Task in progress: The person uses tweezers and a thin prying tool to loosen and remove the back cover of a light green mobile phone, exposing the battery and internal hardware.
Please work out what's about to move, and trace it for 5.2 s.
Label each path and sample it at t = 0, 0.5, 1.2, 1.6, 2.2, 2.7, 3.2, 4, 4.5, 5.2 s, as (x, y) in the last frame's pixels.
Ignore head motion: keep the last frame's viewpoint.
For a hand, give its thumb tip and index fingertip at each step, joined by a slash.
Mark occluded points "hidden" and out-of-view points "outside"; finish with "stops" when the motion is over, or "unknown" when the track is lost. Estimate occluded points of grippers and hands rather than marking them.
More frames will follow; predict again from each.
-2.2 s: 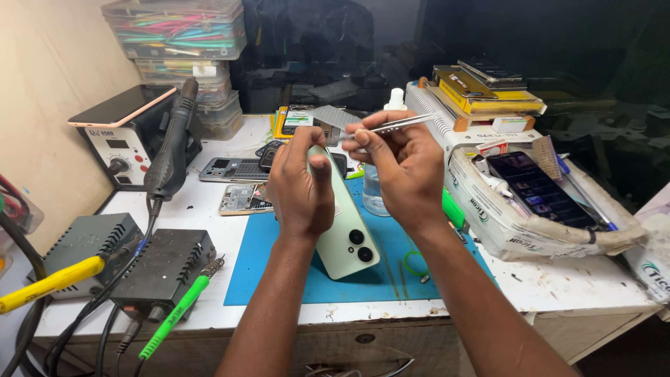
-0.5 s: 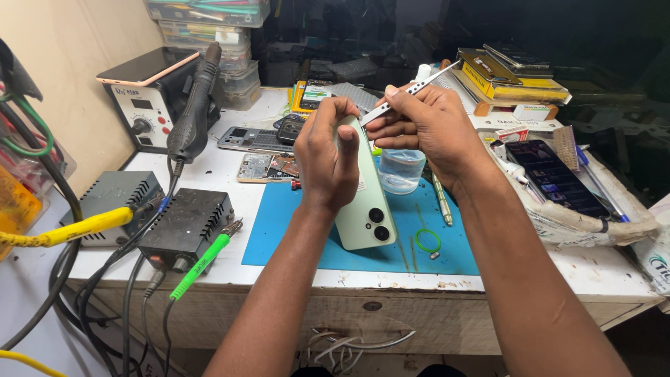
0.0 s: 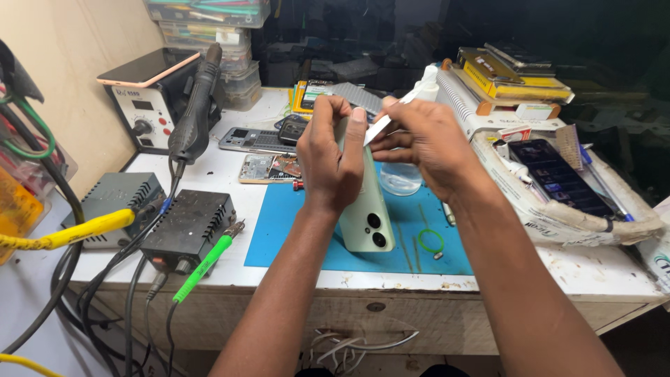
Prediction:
left hand: (356, 112)/(350, 119) (347, 112)/(355, 119) (353, 113)/(355, 120) (362, 120)/(356, 118) (357, 123)/(360, 124) (352, 122)/(358, 119) (363, 135)/(364, 120) (368, 137)/(366, 119) stops
right hand: (391, 100)/(382, 126) (404, 123)/(391, 121) (405, 118)/(389, 127) (407, 113)/(388, 125) (416, 127)/(398, 134) (409, 122)/(392, 133) (418, 137)/(402, 147) (422, 152)/(403, 162) (416, 151)/(396, 167) (419, 166)/(402, 184)

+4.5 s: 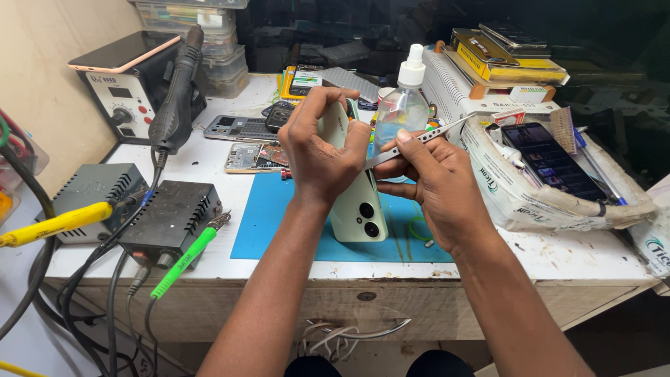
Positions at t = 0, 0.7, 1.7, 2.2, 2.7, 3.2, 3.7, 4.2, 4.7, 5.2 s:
left hand: (353, 120)/(348, 106) (357, 119)/(349, 103) (378, 118)/(367, 78) (403, 144)/(366, 73) (387, 148)/(357, 71) (419, 173)/(415, 92) (421, 169)/(424, 85) (417, 176)/(446, 122) (420, 173)/(435, 115) (422, 179)/(454, 125)
right hand: (406, 134)/(385, 152) (409, 150)/(392, 169) (464, 92)/(439, 99) (446, 79)/(425, 88) (441, 102)/(424, 98) (478, 105)/(458, 110) (483, 107)/(486, 102) (476, 118)/(480, 117) (476, 117)/(480, 115) (486, 109)/(489, 106)

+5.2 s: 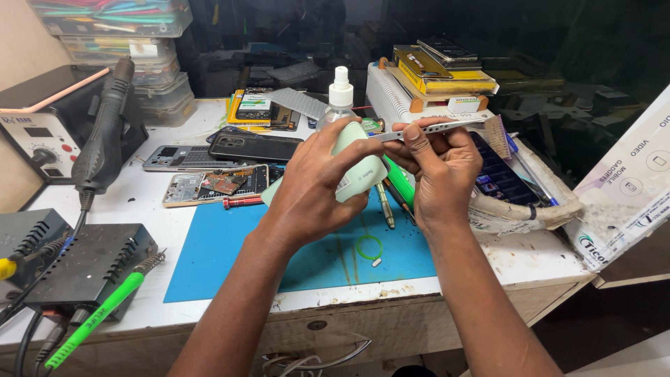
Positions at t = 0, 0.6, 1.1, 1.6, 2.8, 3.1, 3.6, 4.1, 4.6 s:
left hand: (360, 200)/(381, 145) (363, 203)/(374, 154) (369, 212)/(389, 159) (371, 212)/(380, 159) (379, 239)/(342, 125) (354, 272)/(332, 190) (324, 189)/(256, 168) (308, 193)/(239, 162) (313, 196)/(249, 163)
right hand: (413, 126)/(416, 123) (403, 137)/(415, 134) (413, 131)/(416, 128) (410, 136)/(418, 134) (381, 162)/(372, 160) (397, 211)/(384, 191) (331, 229)/(330, 181) (324, 236)/(315, 202) (325, 234)/(321, 202)

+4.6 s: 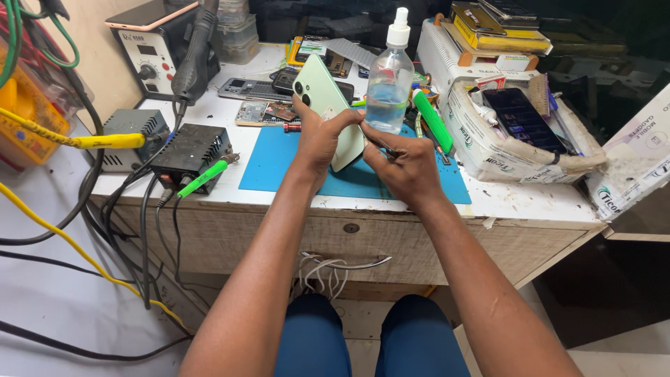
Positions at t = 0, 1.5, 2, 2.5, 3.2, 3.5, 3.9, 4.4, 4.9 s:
left hand: (360, 114)/(308, 90) (368, 133)/(310, 93) (370, 137)/(311, 92) (362, 131)/(298, 94) (365, 130)/(271, 85) (365, 127)/(265, 78) (369, 127)/(263, 82) (364, 127)/(274, 83) (365, 130)/(274, 81)
right hand: (364, 148)/(365, 122) (373, 136)/(370, 120) (377, 137)/(373, 119) (457, 106)/(434, 114) (407, 111)/(397, 113) (402, 114)/(393, 113) stops

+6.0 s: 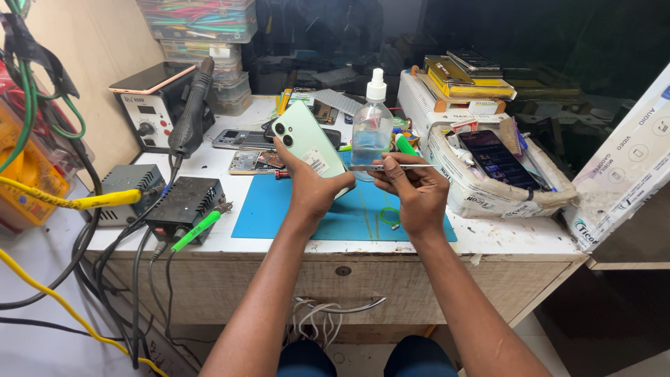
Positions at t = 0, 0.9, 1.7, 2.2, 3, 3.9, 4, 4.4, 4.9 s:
left hand: (351, 181)/(273, 140) (341, 196)/(274, 147) (356, 186)/(292, 132) (358, 186)/(297, 136) (355, 183)/(303, 134) (358, 185)/(308, 137) (358, 186)/(312, 138) (357, 188)/(314, 140) (358, 182)/(310, 138)
right hand: (390, 161)/(385, 155) (368, 178)/(359, 174) (379, 185)/(373, 178) (385, 166)/(379, 161) (384, 162)/(379, 157) (380, 162)/(378, 158) (377, 162)/(377, 158) (377, 163)/(377, 157) (375, 163)/(370, 159)

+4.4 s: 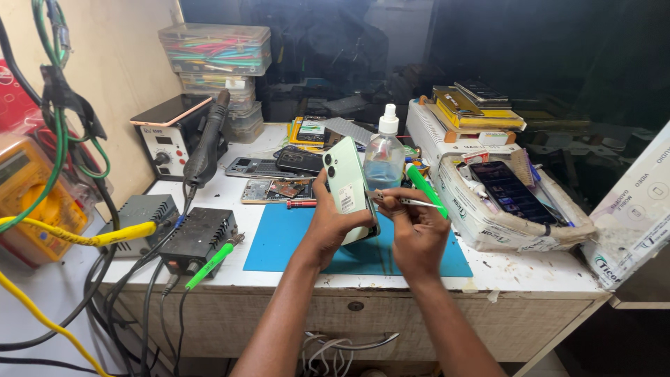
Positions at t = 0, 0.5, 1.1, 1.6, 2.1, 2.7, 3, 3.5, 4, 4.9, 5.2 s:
left hand: (369, 219)/(325, 170) (370, 214)/(322, 168) (370, 217)/(331, 163) (370, 209)/(330, 168) (374, 191)/(309, 117) (368, 183)/(321, 122) (363, 182)/(322, 136) (361, 184)/(331, 137) (367, 187)/(335, 137) (366, 191)/(342, 135) (367, 187)/(339, 140)
right hand: (389, 196)/(389, 190) (387, 196)/(382, 192) (385, 179)/(383, 178) (387, 186)/(383, 181) (403, 170)/(398, 168) (388, 167)/(386, 161) (383, 171)/(383, 163) (380, 176)/(379, 170) (383, 170)/(384, 161) (392, 175)/(385, 168) (377, 174)/(381, 166)

